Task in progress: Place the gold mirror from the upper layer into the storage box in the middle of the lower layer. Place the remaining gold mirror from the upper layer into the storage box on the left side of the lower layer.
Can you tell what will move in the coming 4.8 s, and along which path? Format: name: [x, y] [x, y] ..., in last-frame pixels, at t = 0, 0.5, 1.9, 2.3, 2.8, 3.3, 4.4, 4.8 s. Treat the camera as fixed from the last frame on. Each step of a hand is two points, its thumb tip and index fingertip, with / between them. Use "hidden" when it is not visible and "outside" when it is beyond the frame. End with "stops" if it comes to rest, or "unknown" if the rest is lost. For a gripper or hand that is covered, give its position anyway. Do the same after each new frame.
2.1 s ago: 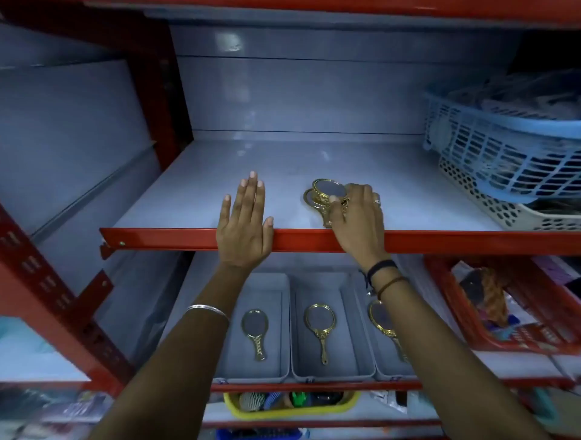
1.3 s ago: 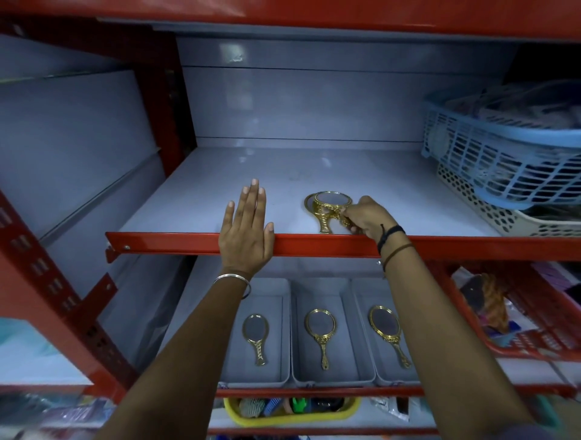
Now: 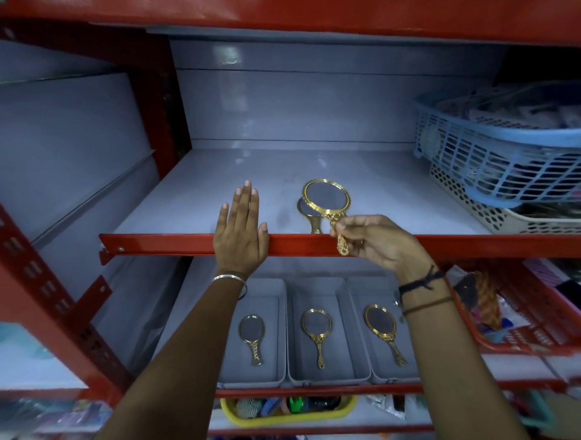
round gold hand mirror: [330, 208] [325, 321] [315, 330] stops
slim oval gold hand mirror: [310, 212] [310, 212] [310, 212] [312, 207] [300, 201] [260, 321] [254, 337] [254, 337]
left hand: [260, 219]/[247, 187] [260, 218]/[247, 187] [258, 220]/[248, 189] [259, 221]/[250, 191] [244, 218]/[233, 188] [241, 217]/[231, 187] [256, 220]/[248, 188] [292, 213]/[280, 183]
right hand: [334, 226]/[330, 226] [328, 343]/[330, 340] [310, 202]/[322, 211] [308, 219]/[320, 209] [302, 218]/[303, 220] [263, 340]/[265, 340] [303, 229]/[302, 231] [348, 220]/[346, 209]

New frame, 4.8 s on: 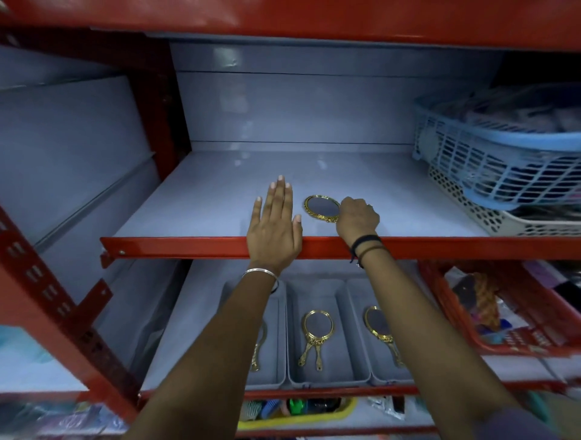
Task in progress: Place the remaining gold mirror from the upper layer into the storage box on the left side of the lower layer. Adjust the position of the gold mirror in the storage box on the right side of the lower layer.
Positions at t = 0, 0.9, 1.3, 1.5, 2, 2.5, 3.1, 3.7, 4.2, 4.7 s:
ornate oval gold hand mirror: [329, 210] [374, 287] [389, 322] [388, 325] [385, 328] [392, 328] [385, 327] stops
ornate oval gold hand mirror: [381, 331] [381, 331] hidden hidden hidden [399, 340] hidden hidden hidden hidden
right hand: [348, 222]/[347, 211] [384, 318]/[390, 319] [390, 339]/[396, 343] [393, 338]/[396, 342] [391, 341]/[394, 349] [403, 336]/[401, 350] [402, 348]/[394, 352] [398, 353]/[396, 350] [397, 352]/[391, 349] [400, 345]/[392, 344]

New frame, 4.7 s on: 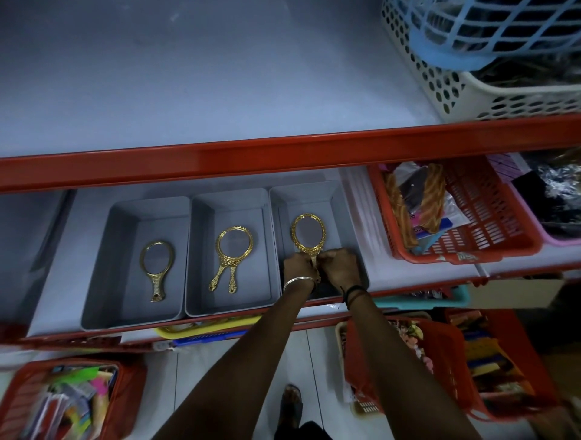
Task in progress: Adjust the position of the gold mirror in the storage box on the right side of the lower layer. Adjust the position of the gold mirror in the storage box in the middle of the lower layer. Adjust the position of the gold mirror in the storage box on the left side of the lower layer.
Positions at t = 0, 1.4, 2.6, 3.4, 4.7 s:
left hand: [311, 267]/[312, 267] [216, 258]/[218, 252] [230, 269]/[229, 269] [231, 268]/[232, 270] [142, 285]/[150, 284]
right hand: [322, 260]/[315, 259] [246, 260]/[239, 260] [245, 273]/[240, 275] [245, 275]/[240, 274] [159, 280]/[159, 289]

